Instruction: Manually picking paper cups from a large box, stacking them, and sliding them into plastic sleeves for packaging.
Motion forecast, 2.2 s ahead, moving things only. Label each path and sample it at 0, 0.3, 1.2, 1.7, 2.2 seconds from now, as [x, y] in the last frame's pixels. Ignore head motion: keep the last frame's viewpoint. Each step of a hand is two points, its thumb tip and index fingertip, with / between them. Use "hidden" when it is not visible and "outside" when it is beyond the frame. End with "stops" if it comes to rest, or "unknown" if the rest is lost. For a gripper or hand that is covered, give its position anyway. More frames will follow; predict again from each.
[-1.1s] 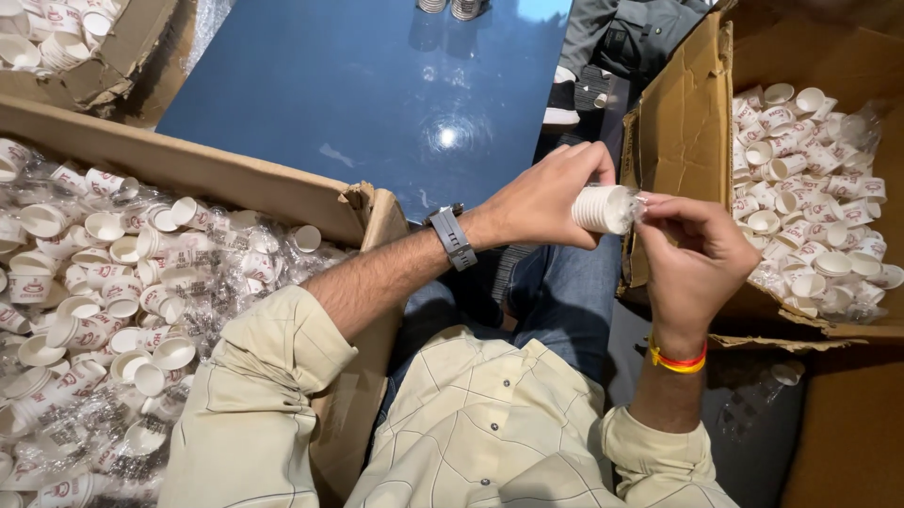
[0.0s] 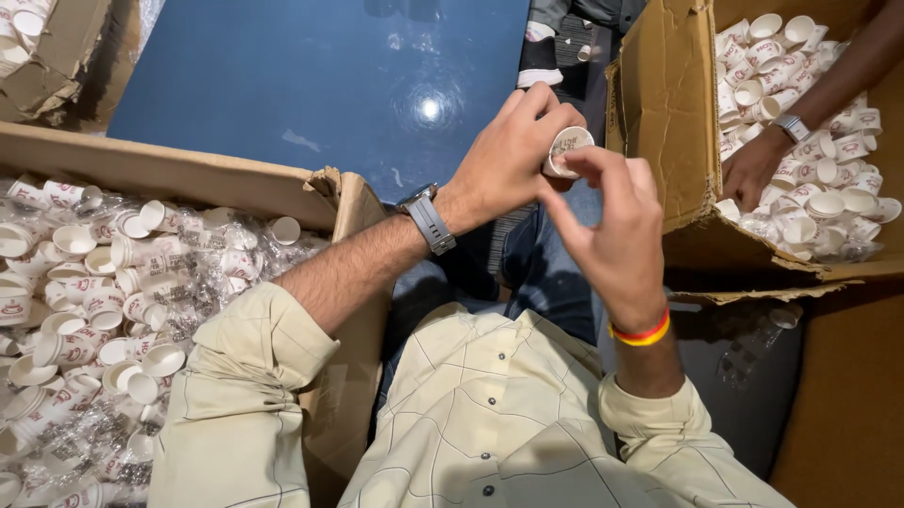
stack of paper cups in a plastic sleeve: [568, 151] [566, 136] [509, 67] outside outside
left hand: [572, 177]/[579, 129] [559, 152]/[571, 110] [504, 60]/[455, 33] [562, 99]/[548, 73] [334, 212]/[315, 189]
right hand: [543, 194]/[575, 151] [537, 156]/[560, 153] [496, 70]/[504, 64] outside [455, 53]/[484, 14]

